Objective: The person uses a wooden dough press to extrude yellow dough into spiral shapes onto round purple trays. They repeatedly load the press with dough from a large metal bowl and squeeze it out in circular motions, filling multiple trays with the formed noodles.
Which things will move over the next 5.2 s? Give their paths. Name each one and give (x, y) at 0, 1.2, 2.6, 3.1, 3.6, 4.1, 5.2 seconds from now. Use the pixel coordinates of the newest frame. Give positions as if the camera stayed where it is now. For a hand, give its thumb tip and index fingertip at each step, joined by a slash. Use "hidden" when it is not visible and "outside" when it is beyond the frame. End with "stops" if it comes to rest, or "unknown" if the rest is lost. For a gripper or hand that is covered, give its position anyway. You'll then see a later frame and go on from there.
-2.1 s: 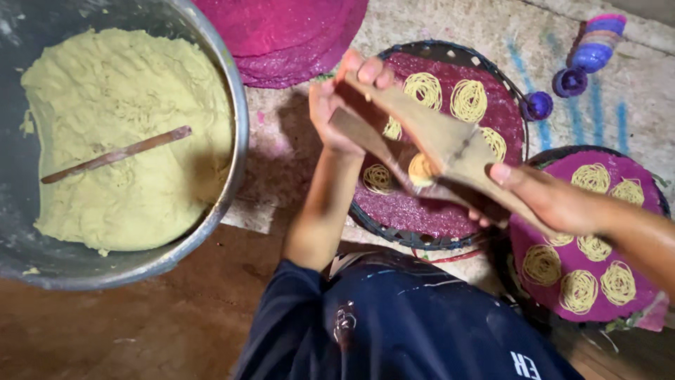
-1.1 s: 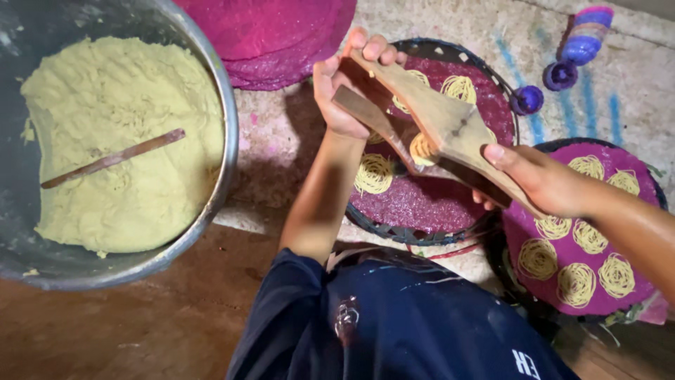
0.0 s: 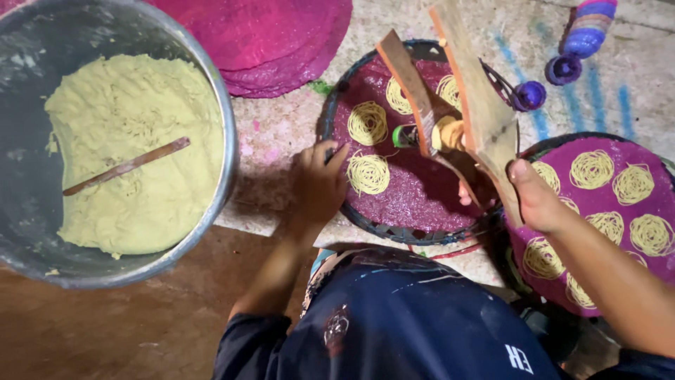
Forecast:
wooden dough press: (464, 127) (473, 124) (478, 91) (473, 89) (507, 89) (562, 129) (544, 142)
left hand: (338, 173)/(347, 146) (372, 47)/(423, 26) (391, 16)/(410, 18) (414, 80)/(426, 88) (407, 147)/(411, 131) (404, 155)/(405, 150) (415, 120)/(411, 118)
right hand: (521, 165)/(465, 170) (520, 137)/(486, 174) (514, 96)/(510, 154) (516, 97)/(503, 134) (560, 114)/(518, 143) (609, 176)/(533, 169) (595, 188)/(526, 189)

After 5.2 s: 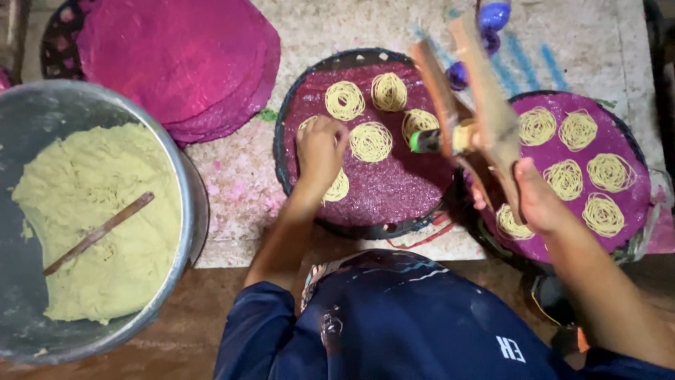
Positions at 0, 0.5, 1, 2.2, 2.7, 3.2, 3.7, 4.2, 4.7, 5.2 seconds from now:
wooden dough press: (472, 127) (391, 149) (379, 142) (405, 144) (427, 115) (424, 135) (422, 128) (427, 126) (440, 108) (445, 104)
left hand: (350, 133)/(346, 131) (291, 106)/(319, 110) (278, 95)/(307, 103) (346, 113)/(386, 135) (343, 163)/(330, 131) (339, 83)/(363, 98) (334, 73)/(361, 89) (336, 77)/(363, 90) (353, 58)/(390, 48) (399, 122)/(412, 121)
right hand: (529, 162)/(471, 174) (433, 156)/(446, 187) (420, 149)/(426, 167) (448, 152)/(452, 175) (470, 133)/(464, 163) (467, 142)/(473, 173) (466, 137)/(467, 161) (473, 138)/(471, 162) (485, 123)/(485, 141) (489, 120)/(492, 138)

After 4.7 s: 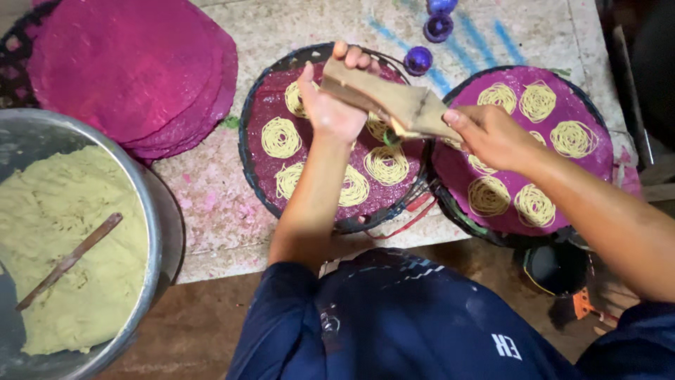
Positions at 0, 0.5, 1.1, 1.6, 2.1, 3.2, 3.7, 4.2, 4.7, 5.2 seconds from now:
wooden dough press: (399, 108) (403, 102) (452, 105) (504, 121) (511, 121) (160, 103) (148, 114) stops
round tray with dark magenta liner: (335, 137) (335, 137) (335, 137) (335, 137) (335, 137) (335, 137) (319, 156) (320, 154) (319, 144) (309, 153)
small purple cup: (418, 60) (418, 60) (418, 60) (418, 60) (418, 60) (418, 60) (406, 72) (433, 32) (412, 49) (412, 49)
small purple cup: (439, 28) (439, 28) (439, 28) (439, 28) (439, 28) (439, 28) (439, 28) (439, 28) (427, 15) (474, 17)
small purple cup: hidden hidden hidden hidden hidden hidden hidden (455, 17) (445, 43) (441, 43)
left hand: (305, 64)/(339, 51) (367, 121)/(382, 118) (371, 166)/(385, 144) (373, 157)/(386, 140) (335, 155)/(342, 127) (182, 118)/(151, 108) (235, 198)/(258, 191) (238, 193)/(252, 179) (240, 180)/(260, 171) (226, 195)/(242, 186)
right hand: (447, 118)/(451, 135) (452, 114)/(458, 131) (501, 141)/(470, 159) (538, 162)/(494, 168) (535, 170)/(498, 174) (425, 226)/(434, 219) (408, 60)/(418, 56) outside outside (424, 55)/(451, 21)

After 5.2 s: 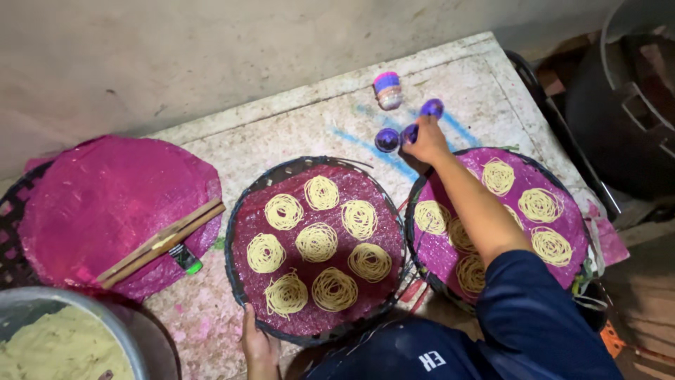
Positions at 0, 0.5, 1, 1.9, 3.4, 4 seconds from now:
round tray with dark magenta liner: (316, 248) (298, 243) (291, 213) (472, 182) (475, 203) (475, 203)
small purple cup: (387, 139) (415, 145) (464, 185) hidden hidden hidden
small purple cup: (411, 134) (424, 130) (482, 146) hidden hidden hidden
left hand: (245, 305)/(258, 291) (233, 311)/(249, 293) (228, 293)/(242, 269) (396, 204)/(398, 194) (243, 346)/(229, 317) (211, 377)/(205, 362)
right hand: (399, 146)/(415, 118) (411, 147)/(426, 123) (459, 208)/(475, 176) (622, 268)/(600, 248) (345, 277)/(338, 265) (190, 251)/(182, 237)

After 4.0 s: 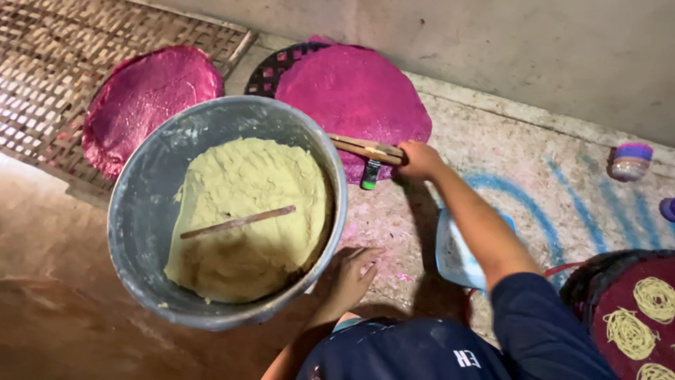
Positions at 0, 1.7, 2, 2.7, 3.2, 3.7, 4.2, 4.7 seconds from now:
wooden dough press: (369, 151) (573, 217) (673, 267) outside (670, 304) outside (623, 291) outside
black lattice tray: (274, 72) hidden hidden (475, 220) (464, 293) stops
round pink liner sheet: (353, 103) (353, 103) (353, 103) (353, 103) (398, 102) (477, 179) (493, 226) (450, 230)
right hand: (396, 167)/(399, 153) (539, 253)/(554, 257) (614, 296)/(639, 296) (649, 321)/outside (622, 327)/(641, 331) (669, 344)/outside (637, 349)/(641, 335) outside/(523, 370)

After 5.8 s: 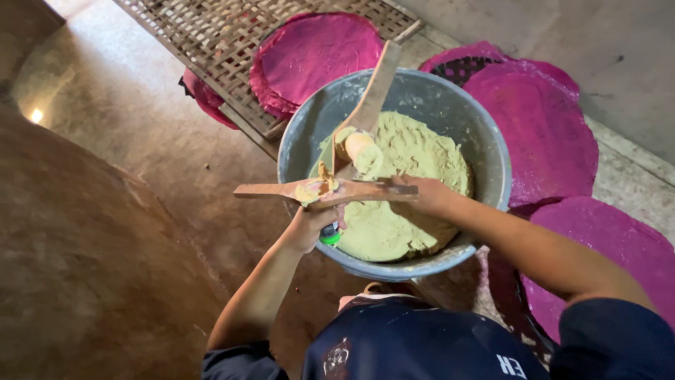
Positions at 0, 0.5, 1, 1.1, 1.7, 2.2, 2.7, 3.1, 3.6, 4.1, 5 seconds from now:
wooden dough press: (332, 182) (330, 178) (338, 162) (331, 164) (341, 172) (361, 177) (319, 167) (336, 166) (351, 171) (317, 175) (429, 222)
wooden spatula stick: (388, 182) (454, 184) (389, 197) (413, 195) (412, 155) (417, 187) (383, 170) (402, 176) (413, 189) (421, 180) hidden
left hand: (339, 215)/(343, 205) (339, 213)/(343, 196) (355, 186)/(356, 181) (346, 190)/(346, 180) (370, 190)/(333, 136) (358, 186)/(357, 149) (343, 174)/(327, 139) (360, 185)/(346, 137) (349, 171)/(341, 131) (337, 192)/(324, 147) (400, 261)/(427, 236)
right hand: (399, 202)/(397, 189) (481, 199)/(463, 190) (406, 210)/(393, 183) (425, 197)/(408, 182) (424, 174)/(416, 149) (421, 196)/(416, 192) (422, 201)/(403, 176) (412, 196)/(402, 175) (417, 193)/(409, 190) (436, 194)/(422, 184) (529, 163)/(487, 125)

